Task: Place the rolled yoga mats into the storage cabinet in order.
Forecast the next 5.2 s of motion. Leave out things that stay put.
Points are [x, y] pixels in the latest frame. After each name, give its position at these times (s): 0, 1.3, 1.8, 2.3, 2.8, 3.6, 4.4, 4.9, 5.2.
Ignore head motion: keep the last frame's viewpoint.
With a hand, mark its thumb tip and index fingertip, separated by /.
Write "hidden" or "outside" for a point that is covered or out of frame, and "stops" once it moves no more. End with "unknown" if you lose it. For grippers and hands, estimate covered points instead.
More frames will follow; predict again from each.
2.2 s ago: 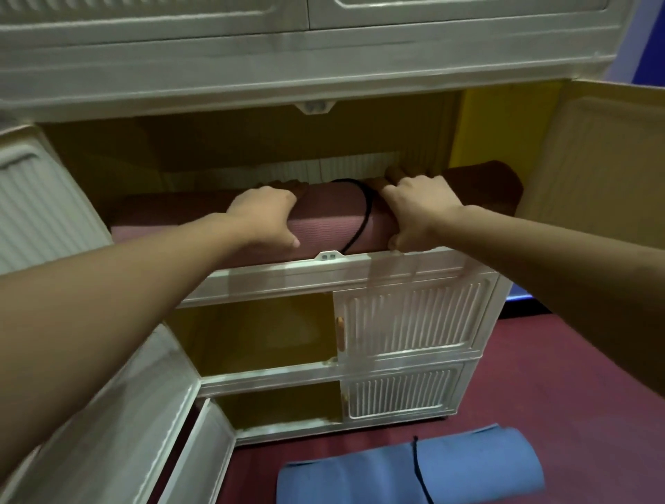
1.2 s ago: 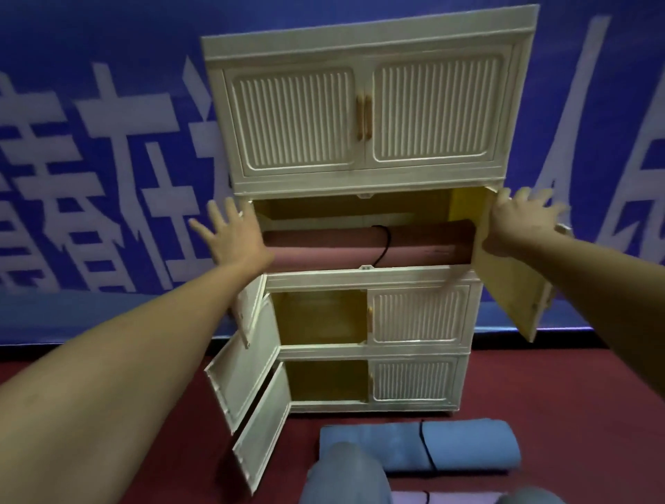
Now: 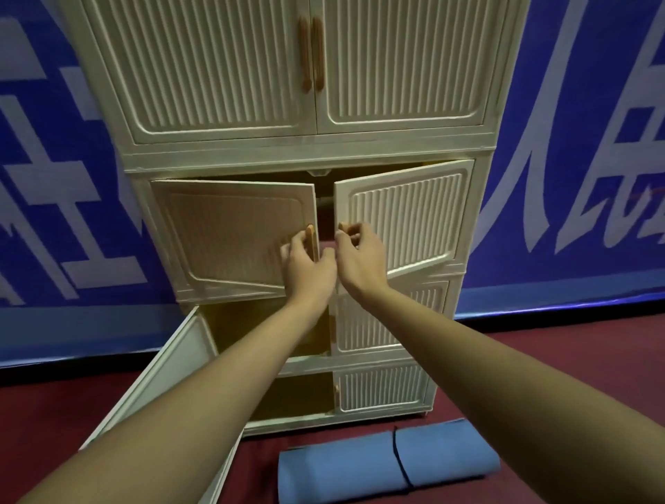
blue rolled yoga mat: [388, 460] [388, 460] [388, 460] [388, 460] [388, 460] [375, 457] [378, 475] [370, 438] [362, 398]
white ribbed left-hinged cabinet door: [239, 235] [232, 219] stops
white ribbed right-hinged cabinet door: [405, 223] [390, 213] stops
white ribbed right-hinged cabinet door: [387, 320] [387, 320] [383, 313] [402, 336] [491, 353] stops
left hand: [326, 243]/[308, 229] [366, 377]/[343, 369] [346, 330]/[325, 314] [370, 369]/[370, 351] [377, 416]/[377, 414] [403, 480]/[381, 430] outside/[365, 461] [335, 481]/[358, 414] [324, 418]/[350, 365]
right hand: [339, 230]/[339, 235] [421, 429]/[418, 429] [415, 415]/[409, 415] [390, 441]/[385, 444] [416, 412]/[423, 412] [465, 409]/[464, 405] [406, 496]/[406, 418] outside/[416, 428] [393, 471]/[403, 399]

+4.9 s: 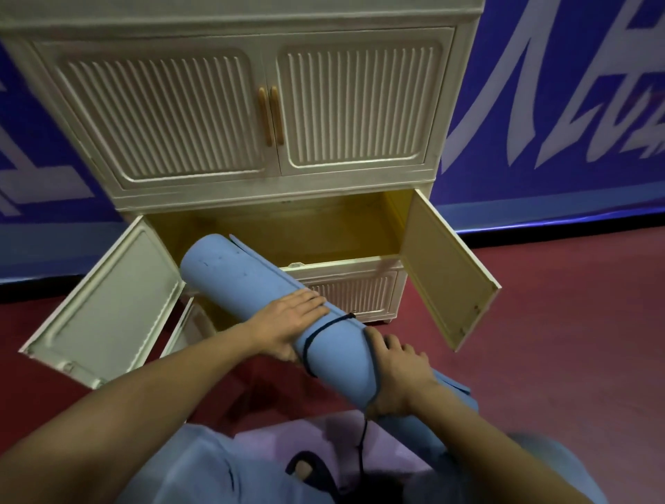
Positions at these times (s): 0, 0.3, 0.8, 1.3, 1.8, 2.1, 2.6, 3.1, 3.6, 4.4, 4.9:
blue rolled yoga mat: [324, 338] [317, 302] [290, 238] [286, 235] [291, 239] stops
white ribbed left-hinged cabinet door: [109, 303] [109, 303] [109, 303] [109, 303] [109, 303] [109, 303] [109, 303] [142, 306] [175, 296] [178, 300] [220, 254]
white ribbed right-hinged cabinet door: [447, 268] [447, 268] [447, 268] [447, 268] [447, 268] [447, 268] [438, 279] [430, 272] [421, 271] [402, 269] [358, 238]
left hand: [289, 374]/[315, 318] [280, 321]/[309, 273] [276, 263]/[278, 216] [297, 253]/[287, 238] [301, 260]/[287, 236] [302, 264]/[296, 233] [227, 275]/[213, 257] [116, 300]/[103, 270] [152, 287]/[141, 286] [167, 295]/[171, 317] [259, 221]/[267, 236]
right hand: [364, 415]/[368, 328] [339, 363]/[356, 303] [328, 268]/[322, 217] [347, 242]/[336, 215] [341, 248]/[333, 211] [345, 262]/[333, 233] [405, 248]/[407, 227] [462, 264]/[458, 251] [434, 266]/[439, 279] [407, 267]/[403, 291] [313, 227]/[309, 238]

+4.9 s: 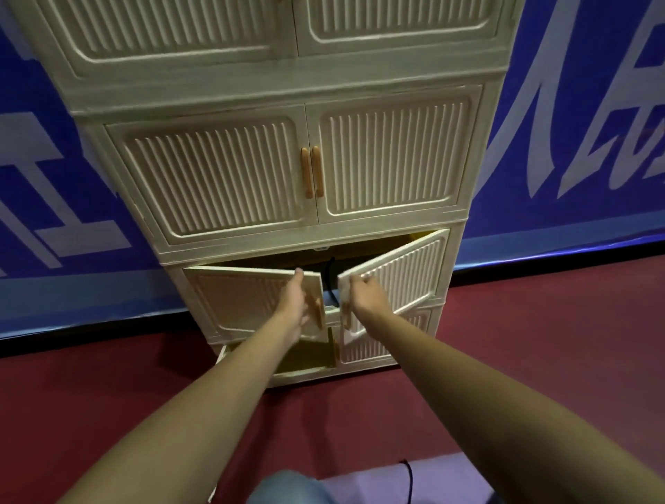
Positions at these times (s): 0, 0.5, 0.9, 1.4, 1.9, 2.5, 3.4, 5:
lavender rolled yoga mat: [395, 485] [395, 485] [395, 485] [395, 485] [390, 498] [385, 479] [328, 360] [329, 342]
white ribbed left-hinged cabinet door: [258, 303] [251, 287] stops
white ribbed right-hinged cabinet door: [395, 283] [384, 269] stops
white ribbed right-hinged cabinet door: [372, 345] [372, 345] [382, 340] [438, 371] [471, 358] [456, 364] stops
left hand: [301, 271]/[306, 285] [323, 343]/[319, 346] [347, 357]/[343, 344] [386, 430]/[384, 415] outside/[362, 452] outside/[374, 449] [312, 372]/[318, 336] [361, 349]/[352, 354]
right hand: [353, 275]/[349, 286] [362, 333]/[361, 339] [387, 377]/[392, 386] [404, 358]/[437, 341] [451, 377]/[454, 358] [443, 423]/[440, 397] [415, 410]/[424, 373] [400, 384]/[405, 358]

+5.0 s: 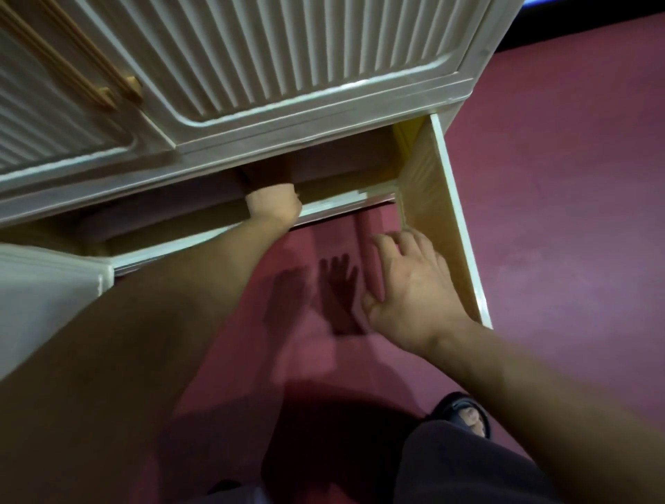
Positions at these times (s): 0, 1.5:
white ribbed right-hinged cabinet door: [439, 213] [315, 188]
left hand: [295, 195]/[281, 205] [96, 192]/[138, 204]
right hand: [359, 289]/[371, 230] [348, 140]/[310, 145]

